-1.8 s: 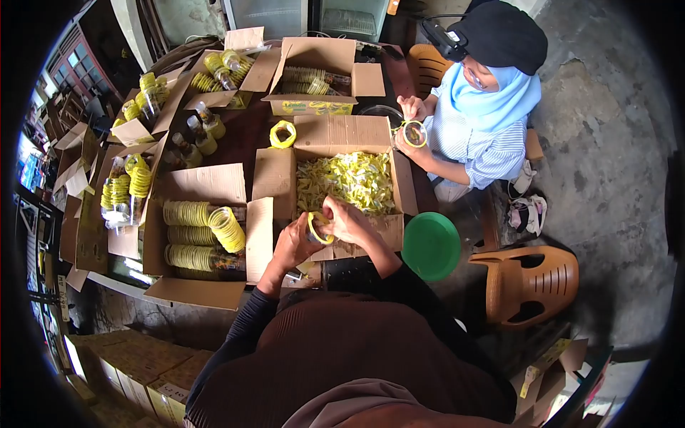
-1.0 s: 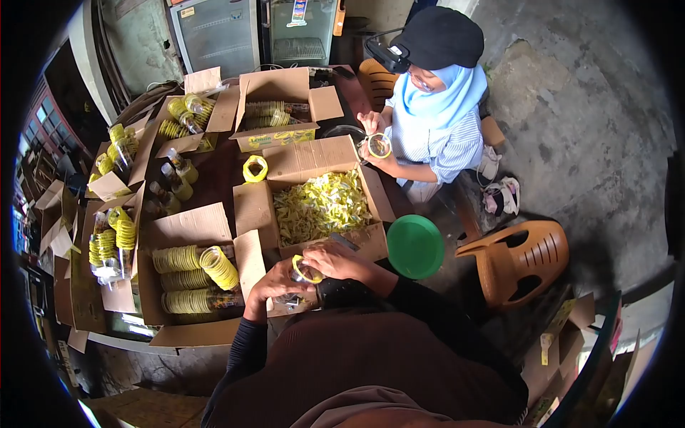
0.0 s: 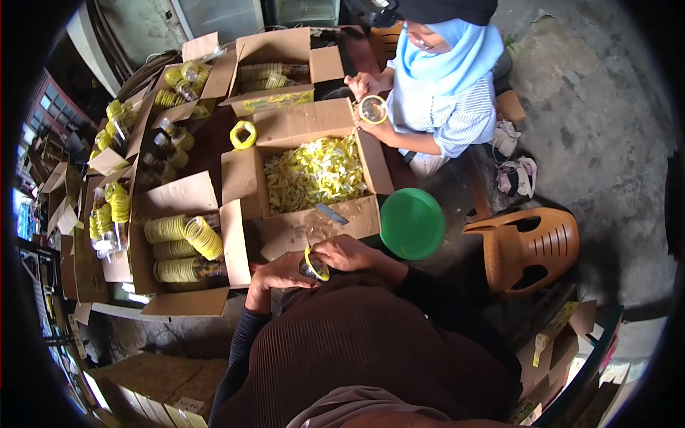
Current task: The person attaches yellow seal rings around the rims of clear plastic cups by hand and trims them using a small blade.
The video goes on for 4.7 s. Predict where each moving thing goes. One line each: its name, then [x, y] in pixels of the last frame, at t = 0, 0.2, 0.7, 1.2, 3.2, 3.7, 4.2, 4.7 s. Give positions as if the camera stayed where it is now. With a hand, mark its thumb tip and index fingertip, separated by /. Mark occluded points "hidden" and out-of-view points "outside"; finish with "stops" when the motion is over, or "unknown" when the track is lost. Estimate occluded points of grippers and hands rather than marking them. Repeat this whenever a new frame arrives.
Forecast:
clear plastic cup with yellow rim: [315, 264] [311, 266] [320, 244] [328, 237] [316, 242] [331, 233] [330, 237] [308, 225]
left hand: [318, 285]/[320, 258] [315, 290]/[320, 260] [316, 262]/[314, 247] [327, 252]/[320, 227] [321, 265]/[318, 241] [330, 238]/[324, 217] [323, 229]/[319, 218] [318, 239]/[303, 211]
right hand: [316, 255]/[319, 252] [312, 254]/[314, 252] [317, 224]/[313, 225] [324, 216]/[319, 214] [320, 225]/[323, 227] [336, 205]/[334, 208] [377, 184]/[375, 191] [342, 169]/[350, 157]

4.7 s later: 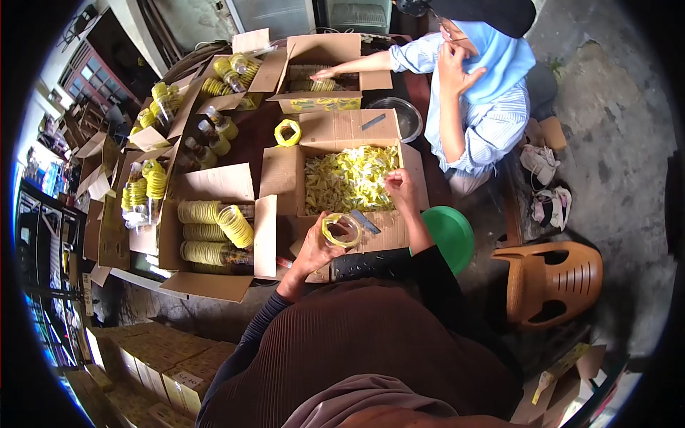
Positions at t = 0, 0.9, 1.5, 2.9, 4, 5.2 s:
clear plastic cup with yellow rim: [340, 230] [342, 239] [337, 242] [325, 209] [331, 220] [340, 219]
left hand: [349, 245]/[338, 216] [349, 265]/[345, 234] [338, 251]/[331, 228] [330, 223]/[317, 189] [348, 235]/[329, 211] [346, 234]/[331, 196]
right hand: [382, 179]/[390, 168] [339, 230]/[347, 220] [407, 172]/[400, 172] [336, 198]/[348, 195] [421, 229]/[430, 220] [432, 245]/[435, 243]

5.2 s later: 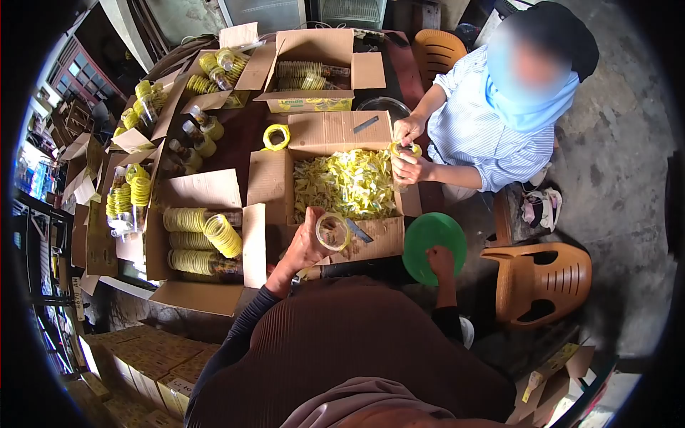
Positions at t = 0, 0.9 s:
clear plastic cup with yellow rim: [333, 232] [314, 231]
left hand: [339, 247]/[323, 209] [324, 240]/[314, 214]
right hand: [425, 253]/[427, 250] [352, 229]/[358, 218]

